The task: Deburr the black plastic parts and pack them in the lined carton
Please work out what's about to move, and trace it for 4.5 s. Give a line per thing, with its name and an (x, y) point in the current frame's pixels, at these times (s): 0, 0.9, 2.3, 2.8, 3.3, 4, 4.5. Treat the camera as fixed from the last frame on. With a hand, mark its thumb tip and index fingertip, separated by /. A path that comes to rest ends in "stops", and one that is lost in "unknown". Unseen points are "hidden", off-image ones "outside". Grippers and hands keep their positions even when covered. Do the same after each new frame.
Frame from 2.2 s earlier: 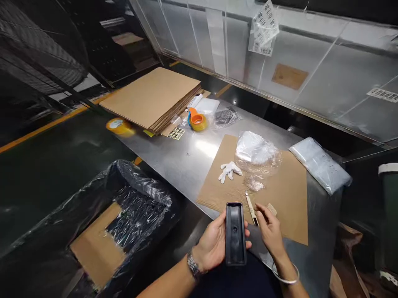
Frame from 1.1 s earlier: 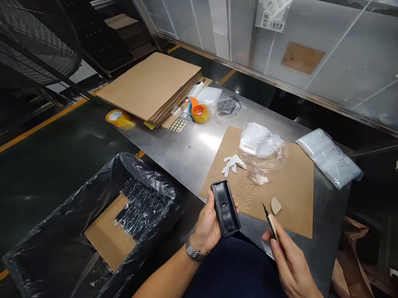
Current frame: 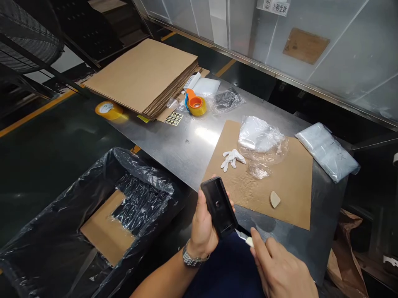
black plastic shell: (219, 207) (220, 209) (227, 211) (227, 208) (225, 207) (220, 204) (220, 204)
cream-handled utility knife: (249, 241) (249, 241) (251, 242) (251, 240) (260, 240) (242, 249) (240, 249)
left hand: (203, 190)/(215, 178) (207, 191)/(216, 180) (220, 190)/(230, 185) (219, 190)/(228, 183) (214, 187)/(223, 179) (204, 188)/(215, 177) (204, 189)/(215, 176)
right hand: (255, 252)/(252, 230) (256, 252)/(252, 232) (263, 249)/(263, 253) (261, 246)/(262, 251) (259, 231)/(256, 251) (246, 257)/(246, 270) (244, 257)/(245, 276)

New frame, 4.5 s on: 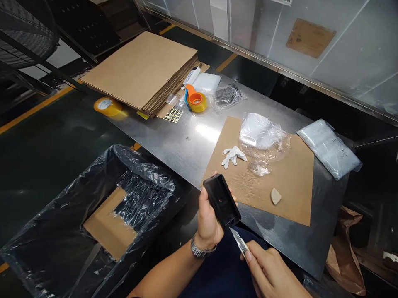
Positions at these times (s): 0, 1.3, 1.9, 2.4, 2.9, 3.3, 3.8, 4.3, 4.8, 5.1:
black plastic shell: (222, 201) (219, 202) (210, 204) (207, 207) (208, 206) (206, 207) (205, 208) (207, 206) (215, 199) (220, 200)
cream-handled utility knife: (242, 245) (238, 247) (237, 244) (233, 246) (235, 247) (234, 247) (233, 246) (236, 243) (250, 223) (257, 207)
left hand: (206, 186)/(216, 173) (200, 190)/(210, 174) (187, 198)/(195, 177) (182, 203)/(192, 182) (183, 202)/(191, 179) (179, 205)/(190, 182) (178, 208)/(189, 184) (183, 204)/(192, 181) (197, 186)/(210, 176) (208, 183)/(223, 185)
right hand: (246, 253)/(247, 271) (239, 251)/(236, 271) (249, 256)/(241, 240) (250, 261)/(239, 240) (249, 260)/(240, 240) (249, 259)/(240, 240) (250, 258)/(240, 239) (251, 256)/(241, 238) (261, 238)/(253, 221) (252, 213)/(251, 220)

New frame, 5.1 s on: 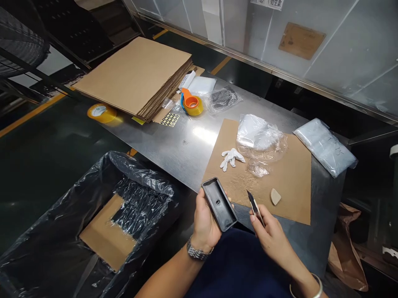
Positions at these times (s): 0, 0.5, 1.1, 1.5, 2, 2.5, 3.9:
black plastic shell: (219, 204) (224, 207) (232, 215) (236, 220) (238, 231) (238, 240) (241, 244)
cream-handled utility knife: (256, 210) (254, 215) (250, 205) (260, 190) (263, 199) stops
left hand: (206, 187)/(222, 189) (214, 189)/(230, 195) (224, 193)/(240, 201) (231, 196)/(249, 213) (239, 200)/(252, 209) (244, 204)/(254, 211) (243, 212)/(254, 241)
right hand: (252, 216)/(251, 223) (244, 223)/(247, 230) (243, 204)/(249, 217) (260, 196)/(257, 196) (232, 246)/(229, 230) (235, 232)/(229, 229) (253, 214)/(246, 213)

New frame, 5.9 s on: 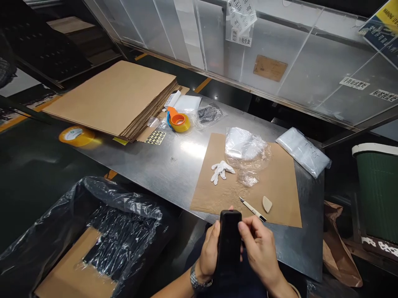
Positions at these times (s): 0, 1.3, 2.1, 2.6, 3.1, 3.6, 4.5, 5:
black plastic shell: (229, 246) (225, 251) (226, 248) (231, 240) (246, 221) (246, 224) (243, 224) (238, 215)
left hand: (220, 220)/(235, 210) (223, 219)/(242, 252) (226, 214)/(244, 245) (229, 216)/(242, 219) (235, 240)/(243, 217) (237, 242)/(243, 219) (236, 232)/(241, 222) (229, 216)/(236, 211)
right hand: (241, 225)/(239, 228) (242, 226)/(238, 228) (244, 218)/(245, 220) (241, 218)/(241, 200) (257, 200)/(250, 200) (256, 205)/(254, 198) (250, 206)/(251, 198) (243, 195)/(241, 197)

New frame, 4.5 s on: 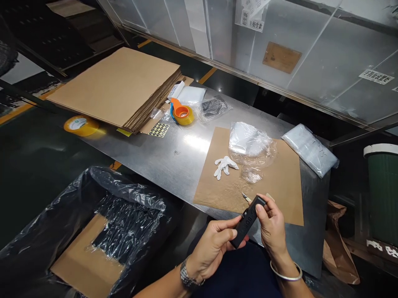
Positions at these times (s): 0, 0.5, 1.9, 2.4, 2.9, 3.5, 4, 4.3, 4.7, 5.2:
black plastic shell: (247, 222) (242, 212) (236, 196) (236, 196) (236, 196) (236, 196) (236, 199) (229, 213) stops
small clear plastic bag: hidden hidden (251, 144) (246, 175) (239, 198) (226, 212) (213, 188) (219, 191) (221, 199) (224, 205)
left hand: (241, 230)/(246, 220) (234, 213)/(240, 209) (233, 173)/(235, 170) (237, 173)/(243, 173) (230, 199)/(232, 200) (216, 221)/(219, 216) (211, 193)/(212, 191) (218, 195)/(217, 195) (218, 200)/(220, 198) (222, 212)/(226, 210)
right hand: (256, 205)/(257, 196) (248, 192)/(246, 194) (255, 146)/(255, 147) (250, 182)/(250, 175) (242, 204)/(246, 208) (223, 229)/(226, 227) (240, 205)/(241, 207) (236, 213)/(237, 219) (233, 214)/(236, 219) (233, 213)/(231, 211)

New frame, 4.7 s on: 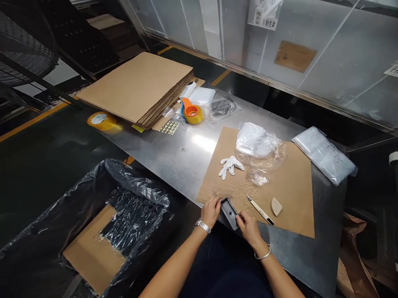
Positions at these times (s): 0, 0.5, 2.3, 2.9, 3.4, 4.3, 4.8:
black plastic shell: (230, 214) (230, 214) (107, 219) hidden hidden hidden hidden
cream-handled utility knife: (261, 211) (261, 211) hidden hidden hidden (276, 216) (270, 212)
beige wedge-shaped polishing block: (277, 207) (277, 207) (277, 207) (277, 207) (277, 207) (277, 207) (258, 240)
small clear plastic bag: (225, 199) (227, 206) (107, 218) hidden hidden hidden hidden
black plastic shell: hidden hidden hidden hidden outside (260, 219) (250, 241)
left hand: (221, 200)/(224, 198) (224, 213)/(229, 211) (106, 216)/(102, 214) unknown
right hand: (237, 216)/(239, 222) (237, 215)/(235, 214) unknown

